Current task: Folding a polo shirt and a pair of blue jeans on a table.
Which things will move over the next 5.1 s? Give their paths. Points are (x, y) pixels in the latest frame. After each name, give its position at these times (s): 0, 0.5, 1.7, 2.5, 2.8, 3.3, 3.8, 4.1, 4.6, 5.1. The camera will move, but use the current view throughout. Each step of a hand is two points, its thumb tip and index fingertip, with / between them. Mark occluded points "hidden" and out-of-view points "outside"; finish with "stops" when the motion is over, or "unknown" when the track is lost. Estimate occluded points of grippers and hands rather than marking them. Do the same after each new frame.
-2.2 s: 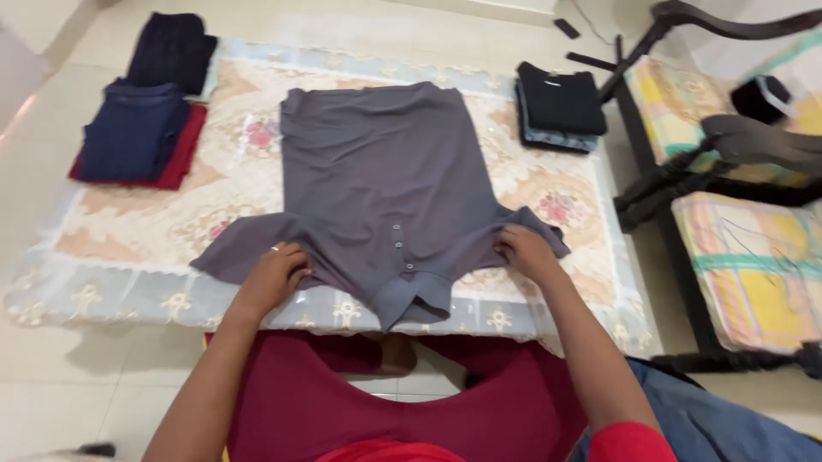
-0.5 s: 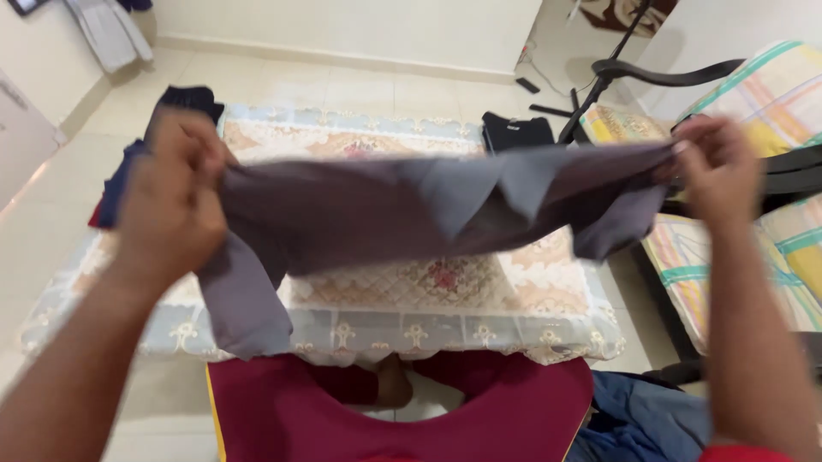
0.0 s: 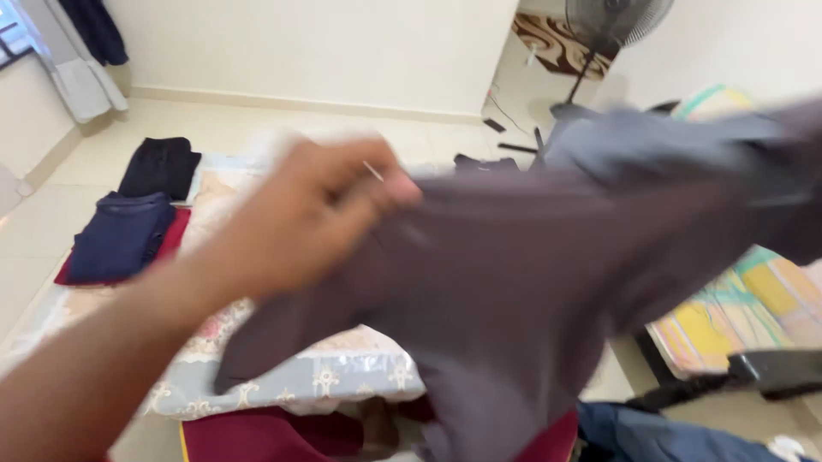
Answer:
grey polo shirt: (527, 276) (519, 225) (343, 290) (374, 265) (372, 276) (376, 281) (377, 277) (379, 299) stops
left hand: (410, 191)/(391, 204) (363, 253)/(361, 271) (203, 367)/(195, 354) (262, 249)/(275, 250) (255, 261)/(259, 267) (269, 299)/(262, 300) (247, 315)/(243, 309) (243, 346)/(239, 342) (248, 311)/(231, 315) (309, 261)/(304, 247)

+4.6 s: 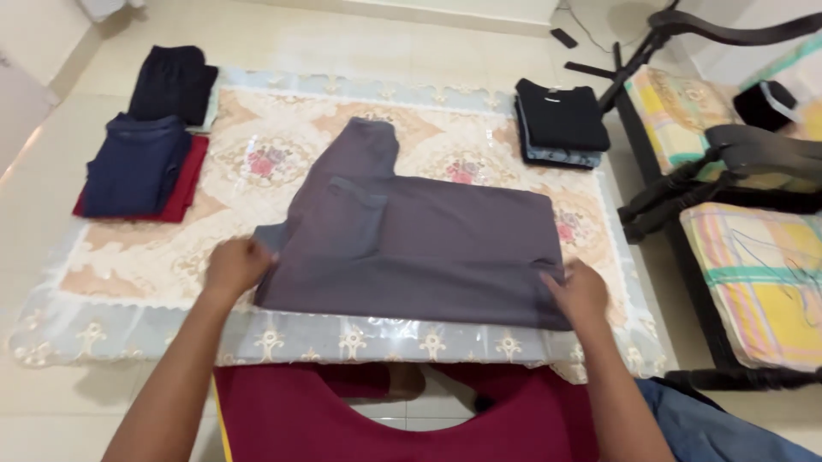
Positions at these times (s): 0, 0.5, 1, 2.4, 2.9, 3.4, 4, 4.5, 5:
grey polo shirt: (411, 250) (414, 244) (408, 243) (412, 251) (407, 283) (404, 277) (404, 276) (409, 278) (408, 239)
left hand: (274, 255)/(257, 258) (337, 197)/(331, 182) (289, 290)/(295, 285) (294, 181)/(290, 179) (286, 310)/(286, 290) (301, 278)/(289, 275) (247, 254)/(239, 259) (323, 270)/(314, 255) (297, 214)/(300, 213)
right hand: (542, 277)/(563, 273) (372, 207)/(385, 205) (372, 281)/(369, 274) (567, 223)/(562, 214) (556, 328)/(550, 316) (394, 276)/(392, 276) (306, 289)/(305, 254) (366, 267)/(374, 259) (454, 237)/(459, 231)

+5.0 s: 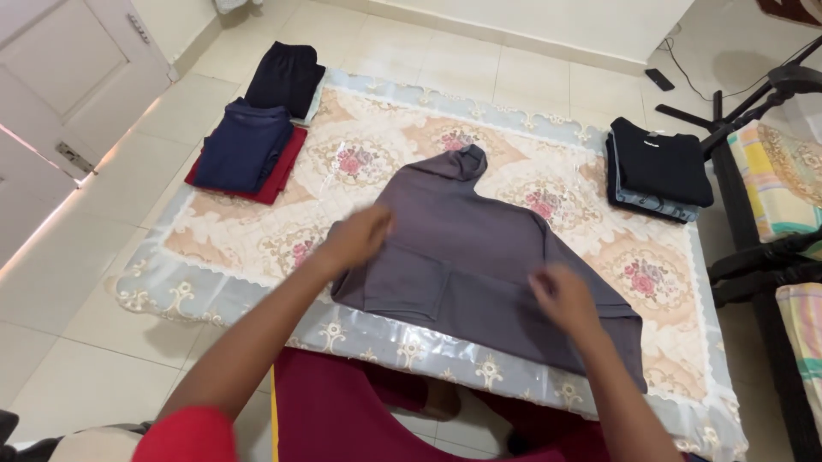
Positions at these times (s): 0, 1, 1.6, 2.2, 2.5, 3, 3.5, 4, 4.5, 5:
grey polo shirt: (475, 263) (475, 263) (475, 263) (472, 270) (478, 265) (487, 263) (489, 265) (471, 302) (469, 298) (462, 305)
left hand: (384, 225)/(386, 225) (368, 294)/(374, 272) (271, 261)/(271, 250) (307, 288)/(321, 279) (332, 292)/(331, 284) (428, 192)/(422, 175) (437, 151)/(440, 136) (352, 333)/(367, 325) (360, 217)/(344, 220) (361, 237)/(349, 234)
right hand: (532, 281)/(536, 275) (591, 298)/(586, 280) (581, 326)/(592, 300) (414, 309)/(416, 290) (501, 319)/(504, 289) (631, 267)/(639, 254) (643, 241)/(651, 240) (613, 360)/(607, 345) (619, 305)/(625, 303) (651, 326)/(640, 324)

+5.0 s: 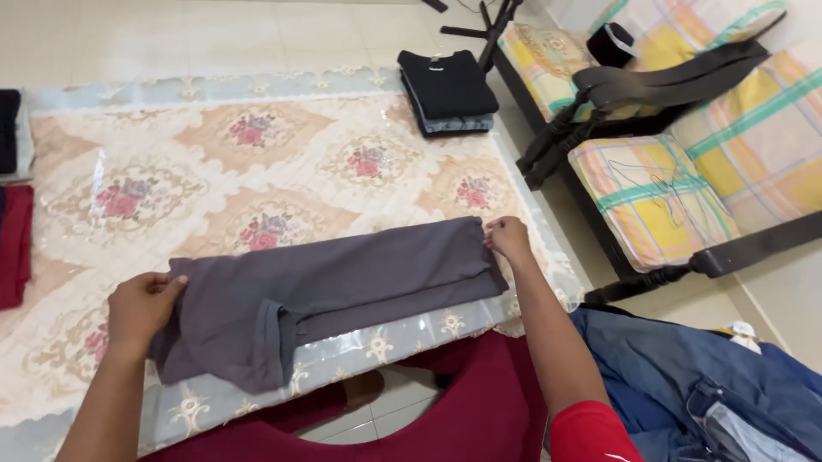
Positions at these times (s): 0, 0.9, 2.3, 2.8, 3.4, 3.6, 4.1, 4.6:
left hand: (183, 280)/(167, 283) (184, 252)/(190, 255) (213, 362)/(224, 343) (212, 296)/(199, 287) (205, 313)/(191, 304) (203, 282)/(210, 259) (215, 270)/(203, 266) (250, 310)/(240, 278)
right hand: (495, 221)/(487, 223) (472, 219)/(477, 225) (291, 312)/(283, 267) (279, 274)/(298, 265) (288, 292)/(302, 268) (288, 259)/(289, 239) (279, 262)/(282, 248) (266, 318)/(265, 279)

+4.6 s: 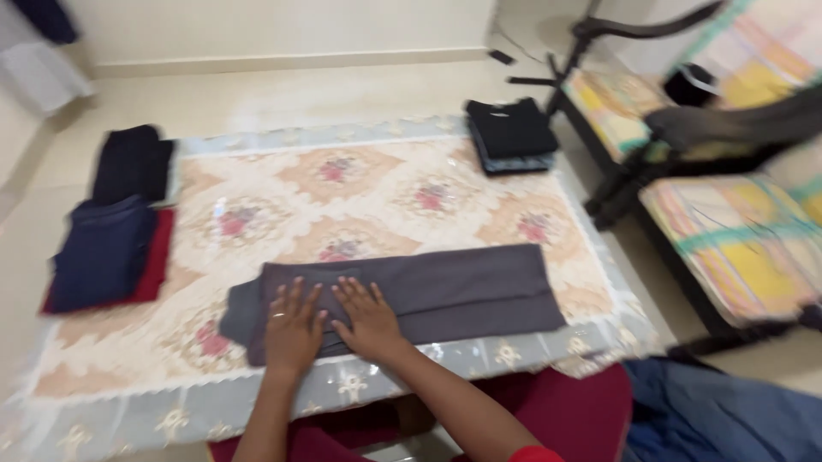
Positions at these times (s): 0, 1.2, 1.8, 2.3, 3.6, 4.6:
grey polo shirt: (398, 302) (398, 302) (398, 302) (398, 302) (360, 305) (360, 302)
left hand: (323, 314)/(317, 285) (338, 314)/(322, 288) (406, 308)/(400, 311) (402, 300)/(386, 269) (387, 280)/(396, 281) (408, 286)/(392, 256)
right hand: (335, 321)/(337, 286) (537, 293)/(532, 295) (498, 266)/(506, 242) (539, 281)/(557, 262) (461, 276)/(456, 255) (455, 282)/(466, 263)

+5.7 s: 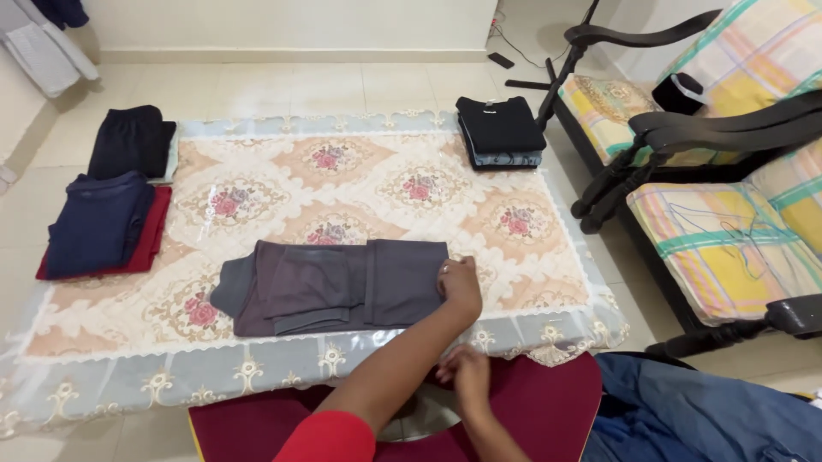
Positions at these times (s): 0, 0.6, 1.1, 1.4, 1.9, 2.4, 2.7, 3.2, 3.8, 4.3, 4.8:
grey polo shirt: (340, 285) (340, 286) (390, 283) (386, 276) (363, 280) stops
left hand: (459, 274)/(454, 261) (446, 287)/(441, 278) (488, 283)/(484, 270) (383, 268)/(397, 235) (328, 300)/(338, 262) (340, 281)/(335, 257) (364, 274)/(352, 242) (354, 268)/(337, 239) (361, 282)/(349, 254) (431, 304)/(408, 282) (419, 271)/(415, 268)
right hand: (457, 360)/(448, 360) (346, 377)/(346, 356) (385, 275)/(403, 255) (360, 345)/(363, 315) (383, 298)/(379, 279) (387, 270)/(403, 244) (378, 276)/(407, 248) (376, 273)/(410, 246) (371, 287)/(395, 257) (470, 305)/(459, 293) (373, 359)/(354, 363)

